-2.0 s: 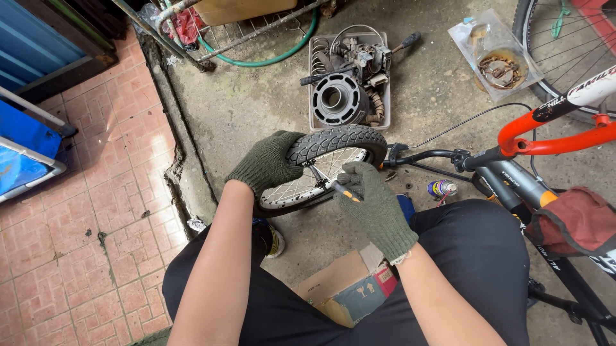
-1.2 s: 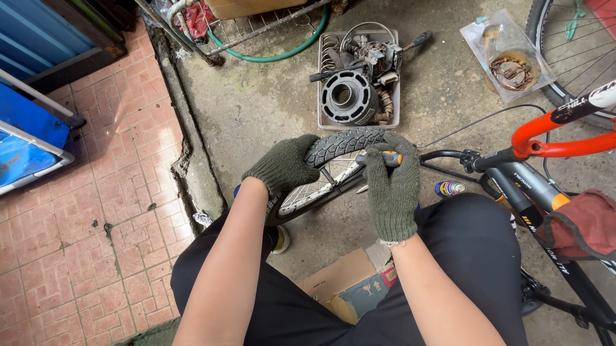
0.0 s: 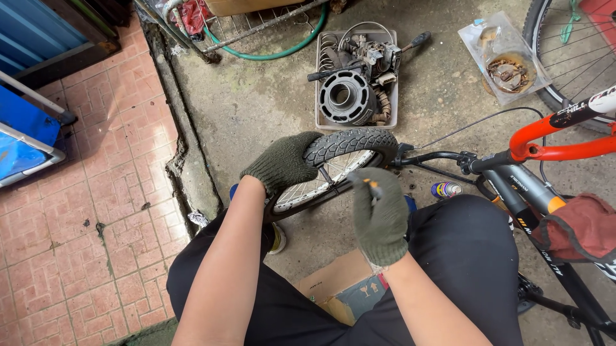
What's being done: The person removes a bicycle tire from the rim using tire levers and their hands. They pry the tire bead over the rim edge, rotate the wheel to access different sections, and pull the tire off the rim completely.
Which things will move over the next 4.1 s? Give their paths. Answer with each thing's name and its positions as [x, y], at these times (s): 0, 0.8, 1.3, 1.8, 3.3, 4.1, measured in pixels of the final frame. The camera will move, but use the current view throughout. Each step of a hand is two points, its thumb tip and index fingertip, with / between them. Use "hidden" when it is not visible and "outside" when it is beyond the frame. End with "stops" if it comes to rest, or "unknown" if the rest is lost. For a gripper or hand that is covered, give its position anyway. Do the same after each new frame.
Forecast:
screwdriver with grey and orange handle: [356, 179] [461, 168] hidden hidden hidden [343, 177]
left hand: [313, 172]/[322, 140] [293, 166]/[308, 134] [305, 177]/[311, 142] [327, 164]/[326, 148] [296, 156]/[291, 133] [301, 162]/[299, 134]
right hand: [360, 177]/[365, 170] [502, 167]/[526, 154] [360, 167]/[377, 127] [343, 163]/[349, 145] [331, 193]/[326, 187] [350, 180]/[345, 166]

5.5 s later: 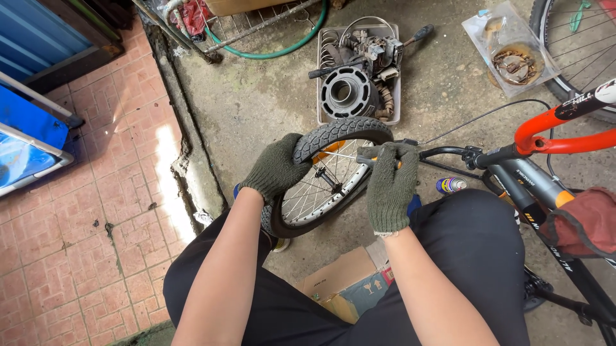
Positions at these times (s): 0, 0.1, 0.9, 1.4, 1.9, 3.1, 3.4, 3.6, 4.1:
small bicycle wheel with black tire and white rim: [325, 177] [326, 177] [331, 179] [333, 182] [331, 191] [327, 197] [325, 195] [323, 194] [322, 191]
screwdriver with grey and orange handle: [364, 161] [367, 161] [378, 164] [376, 161] [343, 187] [372, 202] [365, 203] [346, 207] [336, 199]
left hand: [309, 166]/[304, 141] [310, 165]/[305, 142] [313, 171]/[314, 146] [326, 177]/[323, 150] [327, 175]/[334, 144] [321, 175]/[317, 148] [317, 173]/[314, 147] stops
right hand: [392, 145]/[386, 147] [402, 143]/[392, 147] [419, 144]/[413, 149] [353, 143]/[369, 145] [328, 187]/[344, 174] [383, 209]/[377, 205] [375, 214]/[367, 203] [346, 216]/[344, 205] [329, 206]/[329, 200]

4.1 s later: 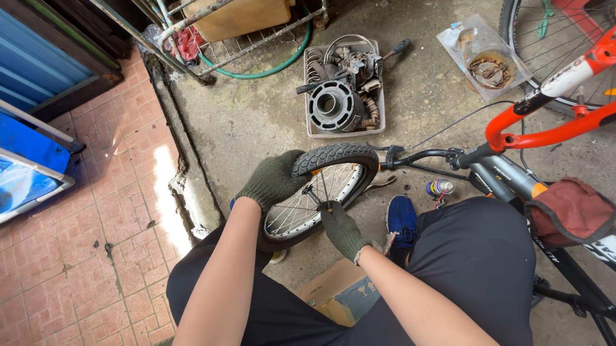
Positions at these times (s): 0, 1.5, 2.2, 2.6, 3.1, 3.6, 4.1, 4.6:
screwdriver with grey and orange handle: [328, 204] [327, 200] [347, 186] [355, 176] [352, 174] [362, 178] [369, 178] [369, 181]
left hand: [307, 179]/[303, 156] [310, 178]/[303, 163] [302, 171]/[308, 142] [303, 169]/[308, 143] [304, 170]/[302, 143] [309, 170]/[310, 144] [311, 177]/[313, 149] [315, 183]/[315, 156]
right hand: [322, 211]/[322, 206] [322, 203]/[320, 198] [356, 200]/[363, 169] [366, 173]/[371, 167] [361, 173]/[368, 166] [386, 168]/[390, 166] [369, 174]/[379, 180] [380, 174]/[376, 174]

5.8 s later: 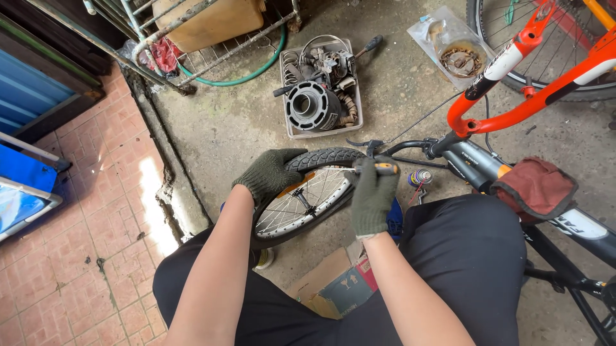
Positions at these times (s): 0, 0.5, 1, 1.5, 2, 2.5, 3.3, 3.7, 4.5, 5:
small bicycle wheel with black tire and white rim: [306, 197] [306, 196] [301, 195] [303, 200] [297, 188] [297, 181] [262, 190] [263, 188] [285, 188] [276, 191]
screwdriver with grey and orange handle: [364, 169] [358, 178] [411, 193] [330, 163] [333, 150] [342, 139] [302, 171] [321, 164] [331, 161] [337, 161]
left hand: [303, 178]/[308, 151] [300, 183]/[307, 155] [301, 182]/[308, 156] [304, 182]/[311, 158] [269, 210]/[249, 172] [254, 208]/[240, 193] [261, 184]/[263, 166] [271, 183]/[264, 166] [265, 190]/[260, 180] [287, 175]/[283, 171]
right hand: [368, 158]/[371, 159] [349, 171]/[345, 174] [395, 184]/[408, 177] [324, 185]/[320, 151] [324, 163]/[329, 149] [330, 157]/[336, 136] [289, 181]/[288, 159] [313, 182]/[315, 158] [327, 175]/[320, 151] [330, 176]/[328, 158]

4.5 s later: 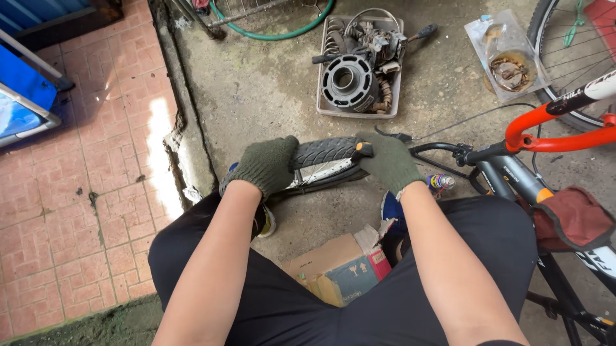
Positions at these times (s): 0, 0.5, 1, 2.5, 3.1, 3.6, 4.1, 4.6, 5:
small bicycle wheel with black tire and white rim: [316, 168] [305, 168] [327, 166] [319, 162] [323, 164] [326, 165] stops
screwdriver with grey and orange handle: [368, 149] [372, 150] [360, 149] [343, 184] [327, 186] [329, 184] [325, 178] [324, 178] [331, 176]
left hand: [295, 166]/[292, 154] [323, 155]/[318, 149] [312, 167]/[313, 141] [307, 135]/[291, 127] [318, 153]/[301, 133] [319, 157]/[305, 135] [319, 163]/[312, 137] [319, 160]/[310, 135] [316, 155]/[315, 129]
right hand: [361, 163]/[358, 137] [362, 164]/[362, 146] [340, 163]/[341, 141] [349, 195]/[343, 182] [327, 190]/[324, 190] [328, 187]/[326, 187] [322, 182]/[315, 178] [319, 181]/[312, 177] [327, 183]/[329, 178]

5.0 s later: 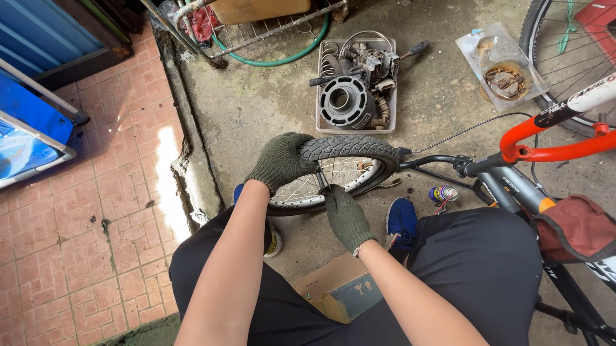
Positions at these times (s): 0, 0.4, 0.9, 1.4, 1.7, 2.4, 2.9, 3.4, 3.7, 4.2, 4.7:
small bicycle wheel with black tire and white rim: [325, 174] [320, 175] [324, 175] [323, 172] [322, 170] [329, 172] [326, 173] [326, 181] [328, 192] [358, 200] [336, 201]
screwdriver with grey and orange handle: [330, 187] [330, 198] [324, 191] [325, 189] [325, 187] [332, 182] [334, 182] [337, 192] [357, 216] [407, 203] [394, 203]
left hand: [314, 168]/[312, 142] [304, 164]/[304, 138] [307, 165]/[304, 137] [308, 156]/[301, 134] [306, 153]/[299, 134] [314, 160]/[307, 137] [311, 163]/[304, 140] [318, 175]/[305, 147] [323, 182]/[311, 160] [355, 217]/[346, 183] [346, 192]/[345, 164]
right hand: [326, 195]/[328, 189] [333, 206]/[334, 199] [319, 198]/[321, 191] [325, 197]/[326, 188] [325, 194]/[325, 186] [329, 192]/[328, 183] [333, 190]/[332, 182] [339, 213]/[335, 188] [360, 227]/[357, 209] [391, 202]/[405, 189] [387, 204]/[397, 195]

